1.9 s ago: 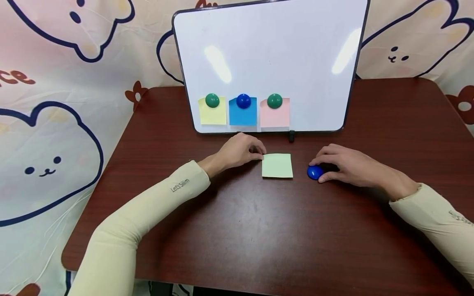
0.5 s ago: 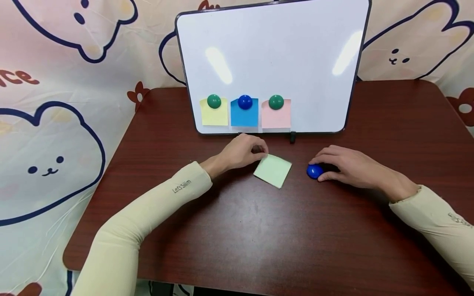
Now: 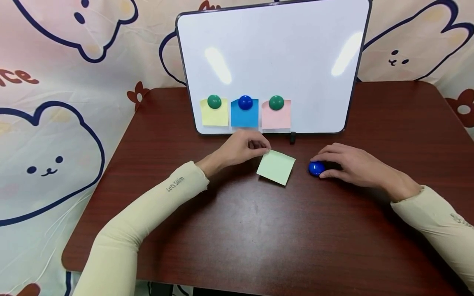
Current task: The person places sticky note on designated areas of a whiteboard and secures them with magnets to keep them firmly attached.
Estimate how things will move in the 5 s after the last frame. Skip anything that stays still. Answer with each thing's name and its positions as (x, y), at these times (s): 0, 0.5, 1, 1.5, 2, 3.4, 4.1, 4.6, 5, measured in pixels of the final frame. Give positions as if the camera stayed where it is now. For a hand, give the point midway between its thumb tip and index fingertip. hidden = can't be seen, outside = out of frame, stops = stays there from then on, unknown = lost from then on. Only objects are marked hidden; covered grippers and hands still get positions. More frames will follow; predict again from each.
light green sticky note: (276, 167) (279, 161) (281, 156) (285, 150) (290, 142) (299, 124) (305, 120) stops
round blue magnet: (317, 169) (319, 164) (320, 163) (321, 162) (320, 160) (321, 155) stops
left hand: (264, 151) (268, 145) (270, 141) (272, 136) (276, 128) (281, 116) (286, 111) (290, 107) (292, 105)
right hand: (312, 170) (315, 167) (316, 165) (317, 164) (317, 163) (318, 157) stops

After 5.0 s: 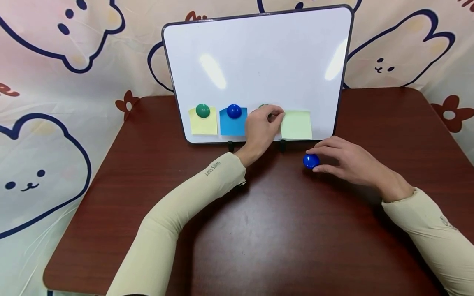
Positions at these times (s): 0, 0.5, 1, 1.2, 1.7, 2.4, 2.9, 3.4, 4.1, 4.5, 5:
light green sticky note: (296, 125) (301, 122) stops
round blue magnet: (311, 161) (311, 161) (311, 161) (312, 160) (312, 158) (313, 151) (314, 145) (313, 142) (311, 133) (309, 127) (306, 123)
right hand: (308, 163) (308, 163) (308, 163) (308, 162) (309, 160) (310, 154) (311, 148) (310, 145) (308, 136) (306, 130) (304, 126)

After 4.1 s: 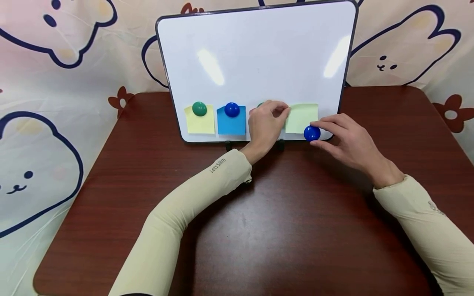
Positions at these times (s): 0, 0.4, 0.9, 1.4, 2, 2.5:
round blue magnet: (312, 133) (309, 127) (307, 123) (304, 117) (303, 110) (302, 108)
right hand: (309, 136) (306, 130) (304, 125) (301, 118) (300, 112) (299, 108)

